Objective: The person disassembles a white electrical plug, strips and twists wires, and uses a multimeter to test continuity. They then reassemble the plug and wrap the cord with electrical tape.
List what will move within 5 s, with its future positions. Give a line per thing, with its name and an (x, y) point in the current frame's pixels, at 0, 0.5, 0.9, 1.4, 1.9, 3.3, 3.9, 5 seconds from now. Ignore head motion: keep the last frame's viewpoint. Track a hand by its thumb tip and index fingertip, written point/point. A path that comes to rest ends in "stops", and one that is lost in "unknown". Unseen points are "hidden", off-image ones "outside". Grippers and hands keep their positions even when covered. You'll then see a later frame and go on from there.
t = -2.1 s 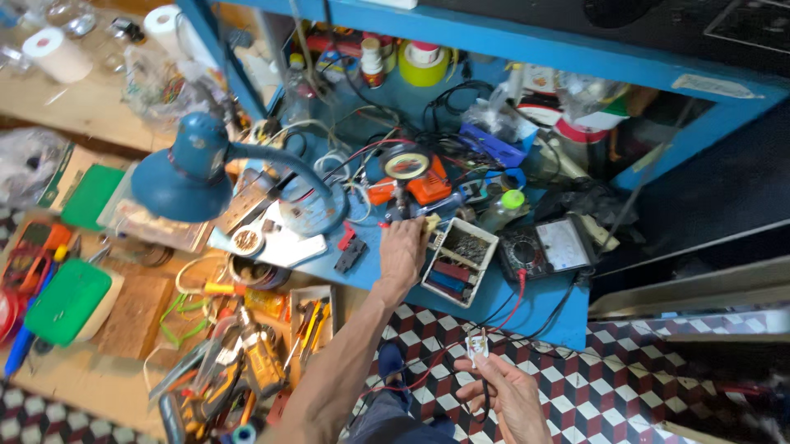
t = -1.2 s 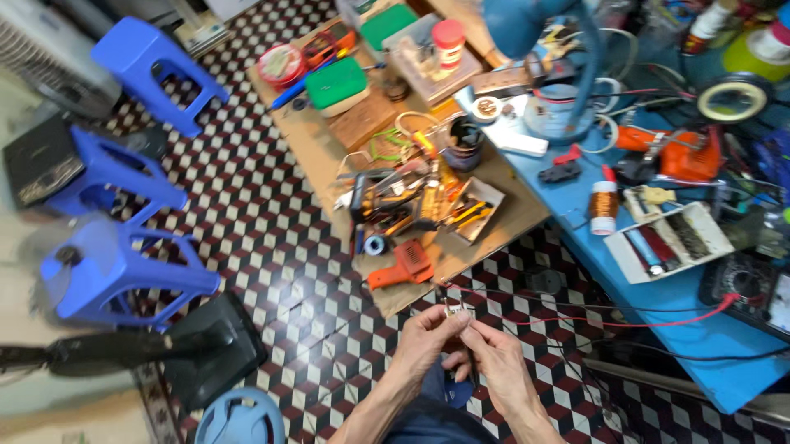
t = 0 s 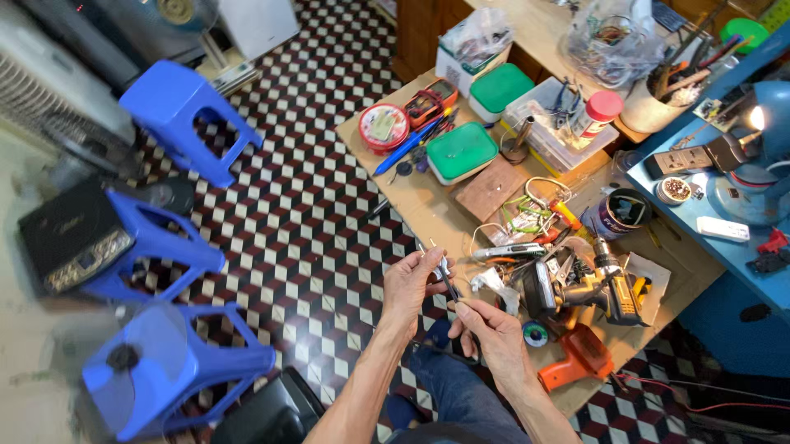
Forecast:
white electrical plug: (436, 260) (443, 189) (453, 151) (444, 165) (447, 167) (447, 167) (449, 168) (488, 187)
black power cord: (456, 295) (450, 218) (453, 187) (468, 208) (474, 245) (451, 254) stops
left hand: (435, 251)/(444, 258) (443, 177)/(449, 180) (448, 150)/(459, 147) (441, 161)/(445, 162) (473, 201)/(479, 194) (424, 162)/(423, 161) (446, 167)/(447, 158) (482, 182)/(484, 191)
right hand: (464, 308)/(449, 307) (458, 218)/(446, 222) (459, 184)/(449, 186) (470, 190)/(463, 190) (479, 225)/(472, 224) (486, 204)/(492, 205) (476, 193)/(479, 195) (494, 184)/(495, 187)

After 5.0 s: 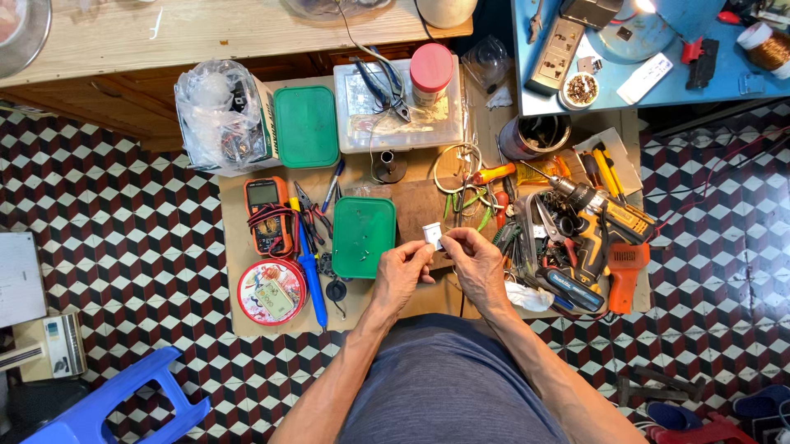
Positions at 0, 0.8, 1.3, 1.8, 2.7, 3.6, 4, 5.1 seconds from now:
white electrical plug: (433, 234) (446, 236) (445, 231) (439, 220) (459, 230) (435, 223) (428, 225) (416, 230)
left hand: (430, 247)/(436, 244) (445, 251)/(449, 254) (443, 245)/(450, 250) (439, 235)/(448, 239) (460, 244)/(465, 247) (417, 231)/(419, 223) (417, 236)/(416, 223) (406, 239)/(404, 232)
right hand: (445, 241)/(444, 237) (456, 240)/(458, 231) (450, 233)/(449, 229) (445, 239)/(453, 219) (485, 241)/(466, 239) (445, 224)/(438, 226) (431, 232)/(433, 227) (416, 239)/(418, 234)

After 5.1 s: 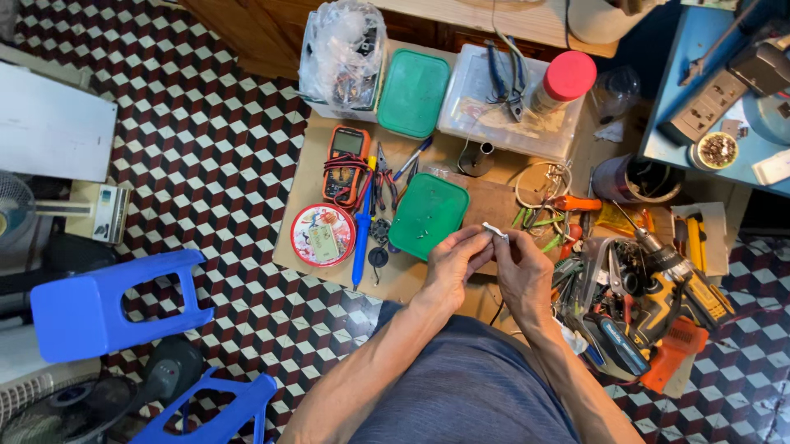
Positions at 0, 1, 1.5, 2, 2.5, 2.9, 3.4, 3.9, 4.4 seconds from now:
white electrical plug: (494, 231) (443, 236) (450, 234) (448, 232) (450, 233) (444, 228) (448, 226) (426, 206) (433, 197)
left hand: (482, 235)/(480, 229) (439, 242)/(441, 232) (445, 243)/(446, 235) (447, 241)/(451, 231) (443, 238)/(446, 230) (443, 240)/(445, 223) (442, 239)/(449, 226) (421, 206)/(426, 201) (430, 202)/(434, 189)
right hand: (497, 239)/(499, 235) (458, 232)/(449, 239) (463, 235)/(455, 242) (466, 233)/(456, 239) (461, 234)/(452, 239) (458, 231)/(451, 237) (463, 232)/(456, 239) (457, 237)/(451, 236) (515, 304)/(514, 302)

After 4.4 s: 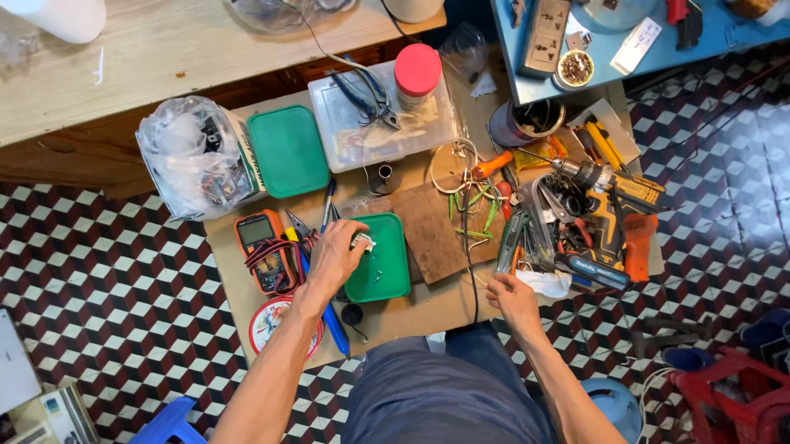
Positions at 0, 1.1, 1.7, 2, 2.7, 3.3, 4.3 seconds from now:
white electrical plug: (364, 242) (399, 253) stops
black power cord: (475, 294) (480, 315) (597, 321) (549, 318) (553, 261) (582, 207) (580, 202)
left hand: (367, 241)/(364, 227) (238, 244)/(251, 226) (330, 297)/(305, 287) (581, 241)/(579, 219) (609, 210)/(604, 195) (615, 169)/(615, 161) (618, 169)/(610, 160)
right hand: (493, 281)/(492, 278) (698, 365)/(701, 349) (649, 302)/(657, 278) (591, 327)/(574, 300) (637, 184)/(619, 178) (660, 153)/(634, 151) (630, 161)/(615, 156)

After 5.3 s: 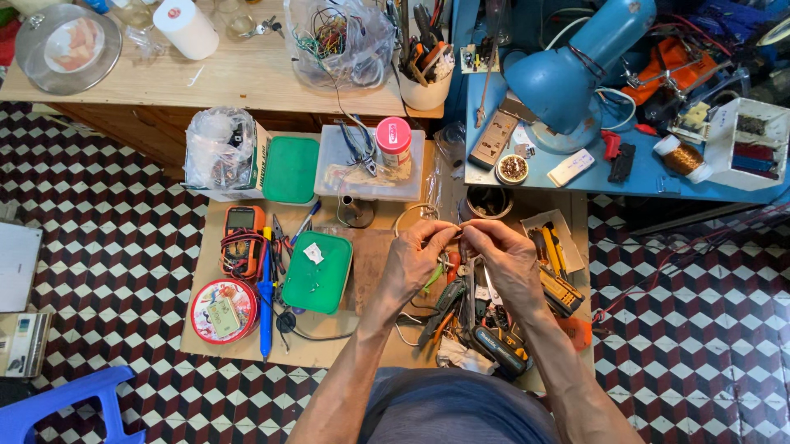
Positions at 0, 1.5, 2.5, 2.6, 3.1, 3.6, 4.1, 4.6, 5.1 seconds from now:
black power cord: (441, 274) (430, 264) (430, 282) (427, 279) (420, 289) (424, 290) (391, 324) (452, 260) (384, 244)
left hand: (452, 230)/(456, 229) (433, 223)/(441, 227) (438, 224)/(449, 227) (437, 234)/(450, 232) (431, 237)/(439, 239) (431, 228)/(442, 233) (371, 224)/(394, 224) (443, 266)/(448, 258) (382, 247)/(386, 247)
right hand: (470, 232)/(463, 226) (443, 234)/(438, 249) (456, 242)/(450, 262) (467, 239)/(461, 256) (446, 241)/(435, 255) (433, 241)/(431, 267) (404, 282)/(410, 301) (479, 246)/(485, 269) (447, 283)/(447, 275)

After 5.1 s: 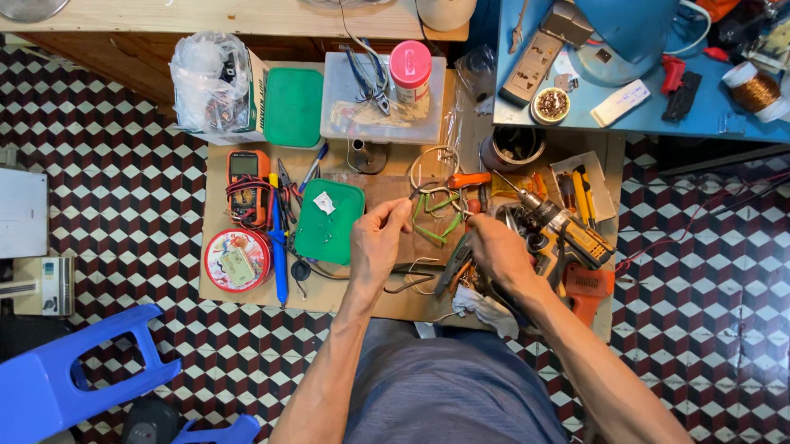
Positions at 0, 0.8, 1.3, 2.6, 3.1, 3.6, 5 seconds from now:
black power cord: (409, 202) (416, 161) (493, 139) (507, 153) (459, 209) (474, 176) (480, 166)
green-handled utility knife: (456, 261) (477, 246) (533, 210) (525, 208) (517, 214) (504, 199) (501, 194)
left hand: (407, 206)/(411, 205) (416, 165)/(420, 162) (488, 146)/(492, 142) (501, 154)/(508, 155) (483, 168)/(490, 171) (478, 172)/(488, 169) (486, 163)/(496, 161)
right hand: (474, 237)/(473, 228) (487, 279)/(476, 257) (544, 179)/(529, 164) (522, 171)/(517, 150) (509, 183)/(511, 162) (495, 188)/(499, 161) (497, 182)/(500, 157)

